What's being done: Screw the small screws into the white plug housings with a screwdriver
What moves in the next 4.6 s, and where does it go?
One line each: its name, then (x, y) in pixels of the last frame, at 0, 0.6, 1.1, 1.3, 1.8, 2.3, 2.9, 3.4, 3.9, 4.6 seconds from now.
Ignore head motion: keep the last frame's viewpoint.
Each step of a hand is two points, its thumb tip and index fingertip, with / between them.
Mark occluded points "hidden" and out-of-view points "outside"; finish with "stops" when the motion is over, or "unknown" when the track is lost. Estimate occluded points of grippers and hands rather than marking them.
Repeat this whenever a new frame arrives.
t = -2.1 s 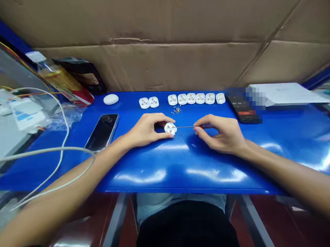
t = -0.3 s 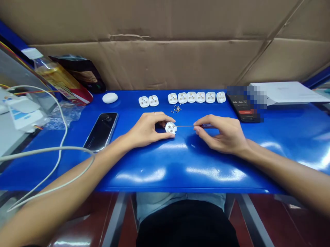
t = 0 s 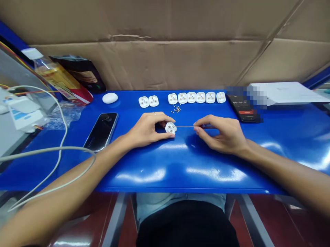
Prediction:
right hand: (197, 130)/(195, 129) (197, 130)/(195, 129) (197, 130)/(195, 129) (196, 129)/(195, 129) (197, 130)/(196, 125) (197, 129)/(196, 127) (197, 129)/(196, 126) (197, 128)/(195, 120) stops

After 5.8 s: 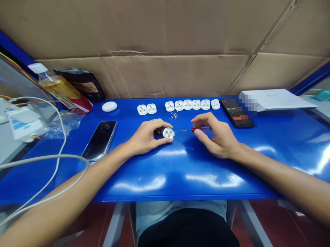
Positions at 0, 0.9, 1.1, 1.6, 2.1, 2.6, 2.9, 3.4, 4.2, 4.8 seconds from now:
red-handled screwdriver: (193, 129) (193, 128) (193, 131) (193, 131) (191, 131) (193, 128) (192, 129) (194, 116) (194, 118) (191, 127)
left hand: (174, 141)/(174, 130) (174, 140)/(173, 130) (174, 142)/(173, 131) (175, 143)/(172, 132) (176, 144)/(172, 132) (176, 143)/(172, 131) (176, 143)/(172, 131) (176, 142)/(174, 130) (177, 141)/(174, 125) (171, 131)/(168, 126)
right hand: (195, 132)/(192, 124) (194, 130)/(192, 125) (194, 130)/(191, 128) (194, 129)/(193, 130) (189, 129)/(192, 134) (192, 130)/(195, 130) (188, 129)/(194, 131) (195, 117)/(196, 117) (194, 120)/(195, 118) (193, 133)/(194, 128)

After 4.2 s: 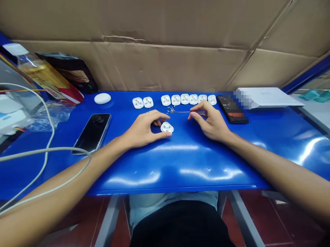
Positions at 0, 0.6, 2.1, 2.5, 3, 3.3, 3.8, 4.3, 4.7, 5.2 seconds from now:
red-handled screwdriver: (190, 112) (188, 121) (190, 129) stops
left hand: (173, 134)/(170, 119) (168, 124)/(165, 119) (169, 136)/(169, 122) stops
right hand: (190, 114)/(191, 112) (190, 127)/(190, 122) (192, 132)/(191, 131) (192, 132)/(191, 132) (191, 132)/(191, 132) (191, 130)/(191, 128) (190, 132)/(190, 133) (190, 133)/(188, 129) (195, 130)/(196, 129) (194, 131)/(194, 130)

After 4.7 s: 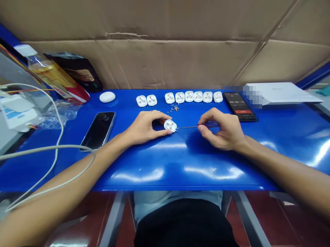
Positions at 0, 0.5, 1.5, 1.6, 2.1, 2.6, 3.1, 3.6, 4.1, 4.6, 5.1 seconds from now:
left hand: (173, 133)/(172, 120) (172, 132)/(174, 111) (172, 123)/(172, 123) (172, 125)/(171, 125) (174, 131)/(175, 115) (172, 130)/(172, 118) (173, 130)/(172, 118) (172, 130)/(174, 117) (173, 132)/(175, 118) stops
right hand: (200, 128)/(201, 127) (198, 129)/(199, 128) (199, 128)/(199, 125) (198, 128)/(199, 126) (196, 131)/(194, 130) (195, 130)/(194, 130) (195, 130)/(193, 130) (196, 129)/(194, 125) (196, 127)/(195, 121) stops

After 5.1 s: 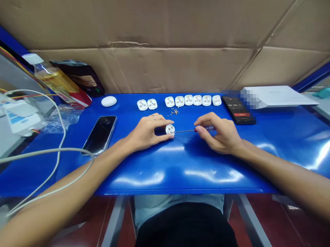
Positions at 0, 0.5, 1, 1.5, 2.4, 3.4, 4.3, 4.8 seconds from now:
white plug housing: (170, 130) (170, 130) (170, 130) (170, 130) (170, 130) (170, 130) (170, 132) (160, 122)
left hand: (174, 137)/(176, 124) (174, 137)/(175, 124) (174, 137)/(176, 124) (173, 136)/(175, 124) (174, 136)/(175, 124) (174, 137)/(176, 126) (175, 140)/(174, 127) (163, 127)/(165, 114)
right hand: (197, 129)/(196, 126) (196, 130)/(196, 125) (196, 131)/(195, 124) (195, 131)/(193, 126) (196, 131)/(192, 122) (194, 132)/(194, 125) (191, 133)/(199, 132) (193, 127)/(195, 123)

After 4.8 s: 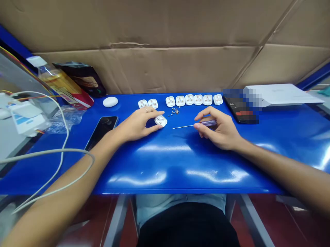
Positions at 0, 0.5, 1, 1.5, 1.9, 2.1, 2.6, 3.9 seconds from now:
red-handled screwdriver: (195, 125) (194, 126) (194, 126) (194, 126) (193, 126) (193, 127) (193, 126) (189, 117)
white plug housing: (161, 121) (159, 113) (162, 105) stops
white plug housing: (171, 102) (171, 102) (171, 102) (171, 102) (171, 102) (171, 102) (171, 102) (163, 126)
left hand: (163, 127)/(166, 114) (161, 118)/(163, 109) (163, 110)/(167, 101) (162, 106)/(165, 98) (157, 107)/(157, 97) (155, 107)/(155, 99) (164, 107)/(164, 93) (168, 123)/(165, 122)
right hand: (193, 126)/(196, 122) (191, 129)/(194, 124) (191, 126)/(193, 122) (191, 127)/(192, 123) (191, 127)/(192, 123) (191, 127)/(192, 123) (191, 127)/(192, 123) (191, 122)/(187, 118)

